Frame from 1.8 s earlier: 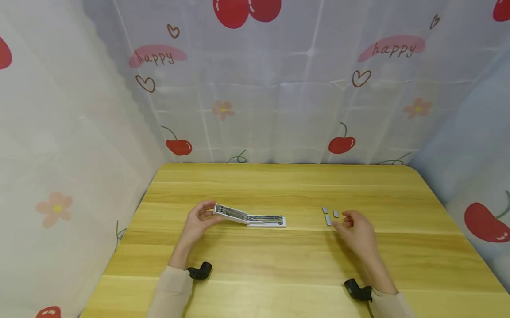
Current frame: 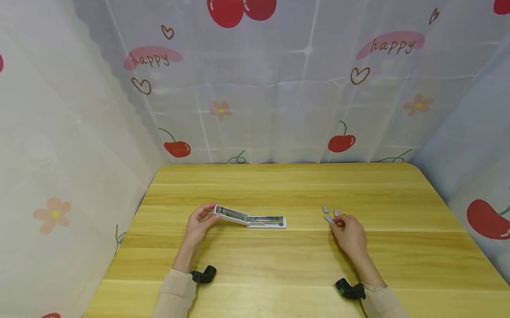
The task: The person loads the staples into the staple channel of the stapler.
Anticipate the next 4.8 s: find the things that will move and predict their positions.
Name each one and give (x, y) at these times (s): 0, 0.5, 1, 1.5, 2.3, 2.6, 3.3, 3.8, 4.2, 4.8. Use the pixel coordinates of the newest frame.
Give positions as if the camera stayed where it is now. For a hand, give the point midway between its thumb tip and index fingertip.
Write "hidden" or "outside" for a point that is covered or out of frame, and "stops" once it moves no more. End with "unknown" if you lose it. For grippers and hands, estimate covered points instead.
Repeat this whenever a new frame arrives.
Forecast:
long strip of staples: (328, 219) (328, 220) (328, 219) (329, 218) (309, 211) (299, 208) (277, 210) (265, 215) stops
right hand: (336, 223) (335, 222) (335, 221) (335, 220) (315, 213) (305, 210) (283, 211) (270, 216) stops

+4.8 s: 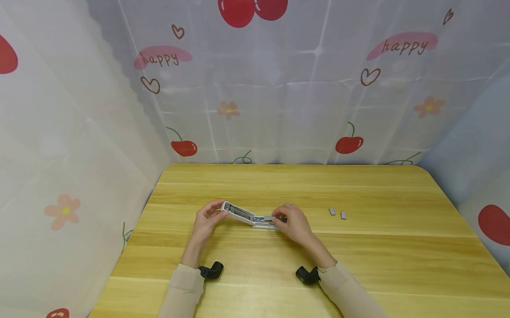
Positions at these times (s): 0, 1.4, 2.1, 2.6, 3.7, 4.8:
right hand: (275, 218) (273, 219) (271, 220) (271, 221) (283, 214) (347, 209)

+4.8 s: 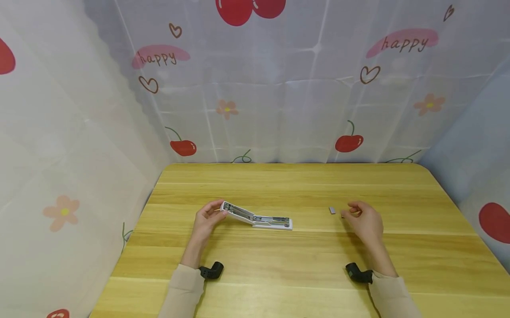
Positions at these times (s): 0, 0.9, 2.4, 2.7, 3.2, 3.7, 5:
short strip of staples: (343, 215) (343, 213) (345, 208) (340, 206) (313, 207) (286, 213) (277, 218)
right hand: (347, 208) (346, 215) (349, 208) (344, 207) (318, 209) (289, 214) (281, 219)

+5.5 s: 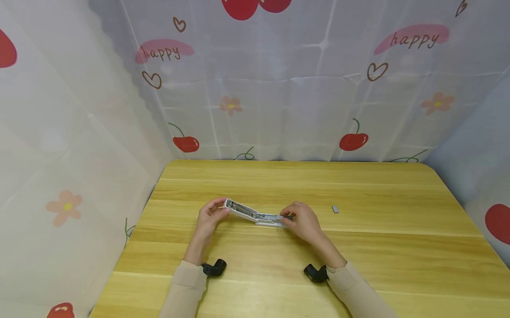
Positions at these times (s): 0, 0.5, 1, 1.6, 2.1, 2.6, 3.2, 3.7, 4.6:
short strip of staples: (335, 208) (335, 208) (335, 208) (335, 208) (335, 208) (335, 208) (335, 208) (335, 205) (320, 202)
right hand: (283, 218) (281, 218) (298, 209) (339, 200) (338, 208) (338, 209) (339, 209) (339, 205) (323, 203)

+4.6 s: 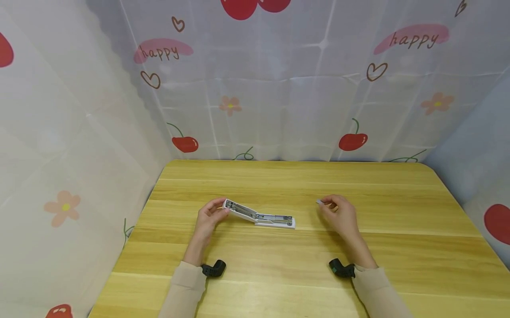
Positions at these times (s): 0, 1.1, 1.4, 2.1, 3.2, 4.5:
short strip of staples: (320, 202) (289, 215) (288, 217) (288, 217) (286, 218) hidden
right hand: (323, 203) (293, 217) (291, 218) (291, 219) (289, 220) (293, 223)

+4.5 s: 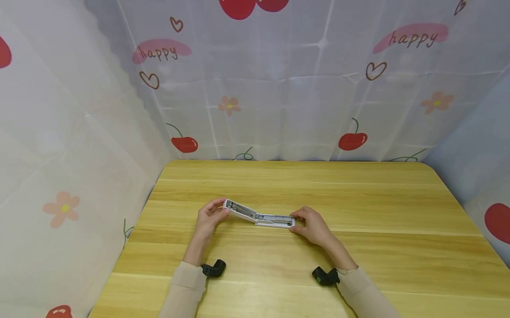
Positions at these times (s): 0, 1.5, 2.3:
white stapler: (258, 218) (268, 218) (277, 216)
left hand: (230, 205) (271, 200) (294, 213)

